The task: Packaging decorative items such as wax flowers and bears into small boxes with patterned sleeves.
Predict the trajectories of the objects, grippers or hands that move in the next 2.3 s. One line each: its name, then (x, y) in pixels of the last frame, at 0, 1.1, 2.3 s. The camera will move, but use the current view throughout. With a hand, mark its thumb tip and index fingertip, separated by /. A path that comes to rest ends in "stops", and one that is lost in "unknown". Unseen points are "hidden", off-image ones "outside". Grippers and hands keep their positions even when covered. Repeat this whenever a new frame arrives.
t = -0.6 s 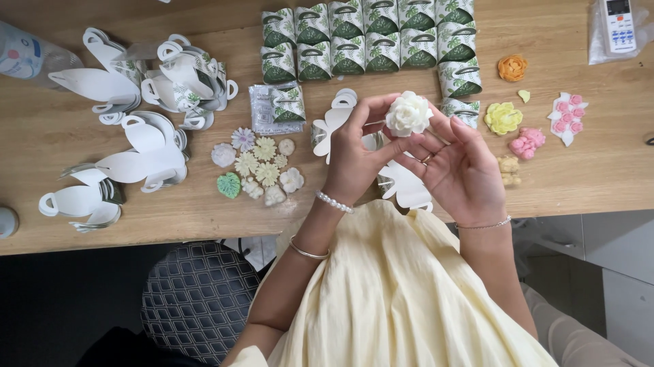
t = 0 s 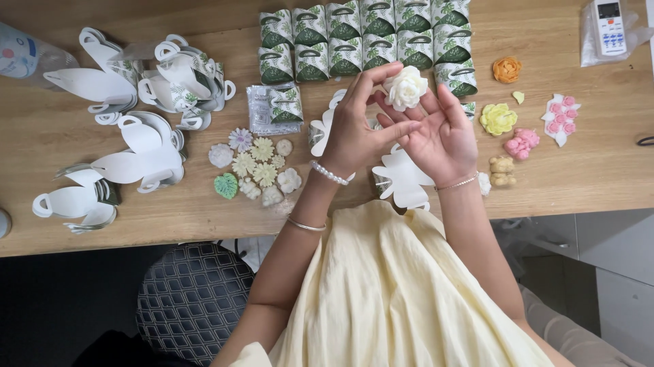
white wax flower: (406, 89) (420, 97) (429, 107)
left hand: (414, 123)/(395, 69) (415, 130)/(420, 120) (389, 73)/(421, 88)
right hand: (445, 86)/(404, 74) (429, 93)/(414, 77) (432, 91)/(404, 100)

